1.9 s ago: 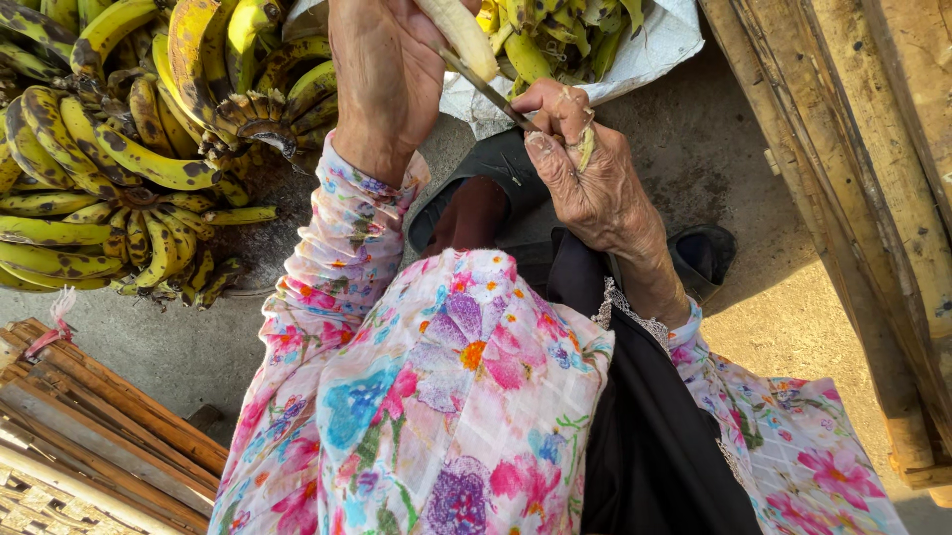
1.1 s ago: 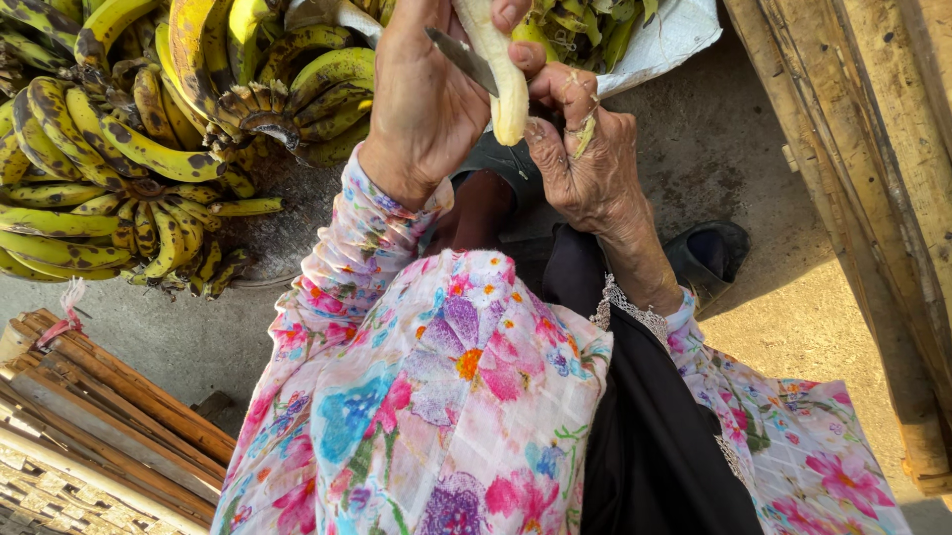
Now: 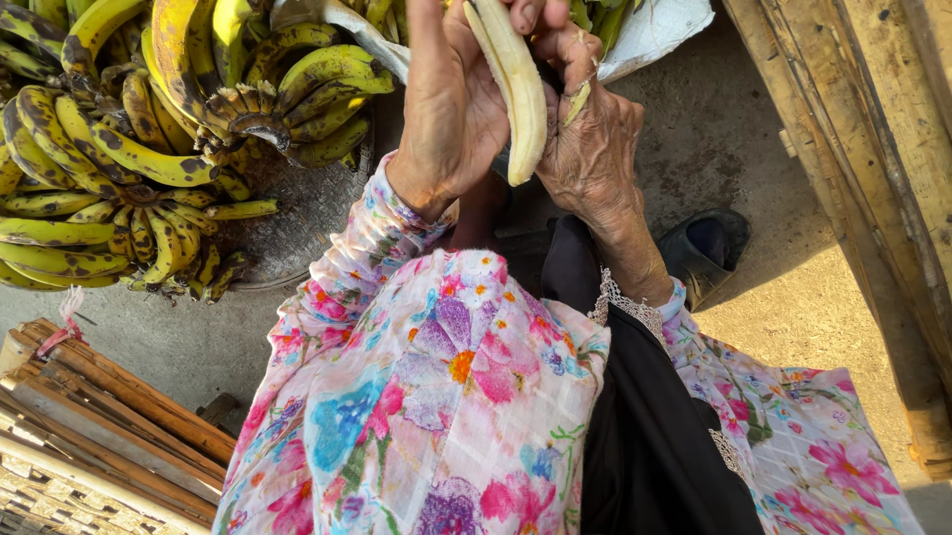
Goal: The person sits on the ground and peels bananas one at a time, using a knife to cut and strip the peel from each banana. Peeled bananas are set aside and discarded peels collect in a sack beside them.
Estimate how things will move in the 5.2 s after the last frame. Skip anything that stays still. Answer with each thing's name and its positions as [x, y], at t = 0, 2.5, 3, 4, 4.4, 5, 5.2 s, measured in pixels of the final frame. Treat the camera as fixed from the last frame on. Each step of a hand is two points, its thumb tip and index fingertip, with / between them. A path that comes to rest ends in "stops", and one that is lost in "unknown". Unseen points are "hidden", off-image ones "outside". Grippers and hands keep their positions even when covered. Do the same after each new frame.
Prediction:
small knife: hidden hidden [484, 63] [625, 18] [614, 26] [599, 37] [590, 30]
yellow-green banana: hidden [107, 116] [473, 76] outside [502, 8] [539, 19] [539, 30]
left hand: outside/[519, 27] [39, 91]/[24, 58] [483, 78]/[500, 39] outside outside [509, 26]/outside [545, 43]/outside
right hand: [510, 90]/[549, 30] [600, 62]/[588, 38] [531, 111]/[530, 21] [637, 75]/[625, 40] [530, 63]/[559, 5] [525, 77]/[552, 47] [511, 82]/[549, 41]

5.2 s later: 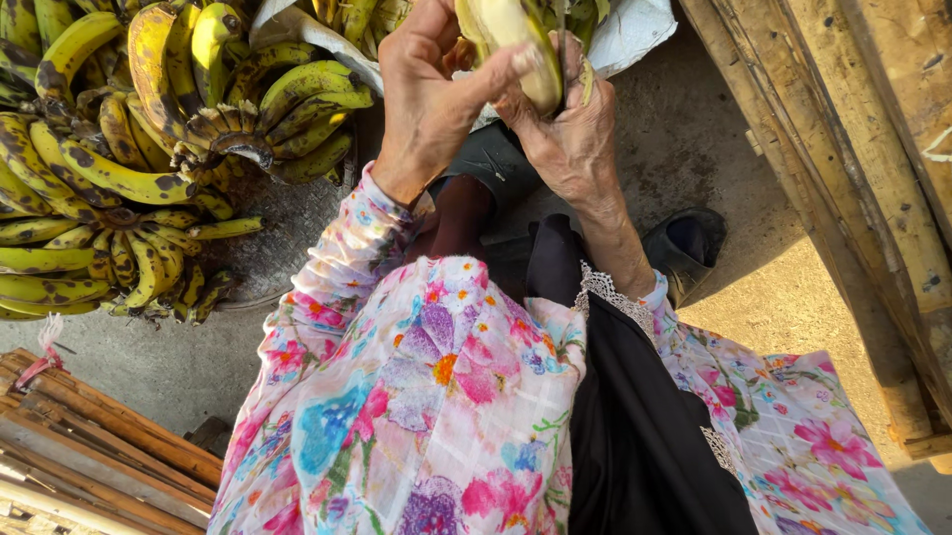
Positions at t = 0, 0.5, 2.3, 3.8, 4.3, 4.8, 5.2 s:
small knife: [562, 40] [605, 49] [457, 69] outside outside outside [641, 1]
yellow-green banana: [513, 42] [521, 75] [475, 54] [506, 71] hidden hidden hidden
left hand: [520, 55]/outside [507, 47]/[514, 22] outside [544, 30]/outside outside [148, 99]/[82, 88] [138, 123]/[15, 99]
right hand: [489, 93]/[524, 52] [559, 82]/[509, 83] [520, 118]/[526, 95] [605, 44]/[652, 16] [589, 58]/[604, 39] [639, 43]/[625, 44] [642, 50]/[630, 52]

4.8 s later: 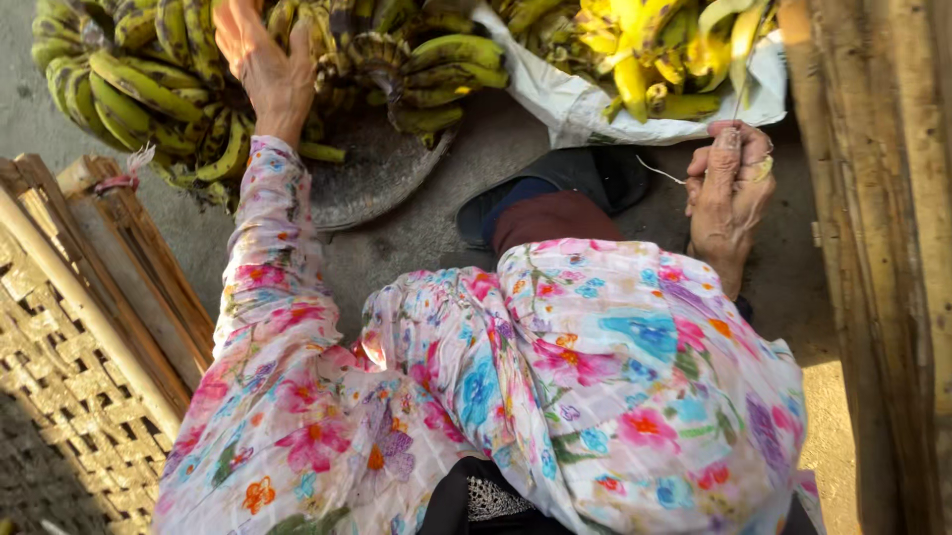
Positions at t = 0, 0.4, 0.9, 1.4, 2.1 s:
small knife: [739, 97] [742, 102] [733, 93] [612, 81] [685, 75]
spotted yellow banana: hidden hidden [256, 57] [619, 72] [609, 114]
left hand: [302, 18]/outside [279, 34]/outside [257, 30]/[186, 9] [615, 95]/[614, 45] [607, 144]/[610, 85]
right hand: [729, 133]/[715, 132] [729, 140]/[716, 141] [717, 144]/[699, 135] [632, 143]/[678, 73] [682, 128]/[670, 104]

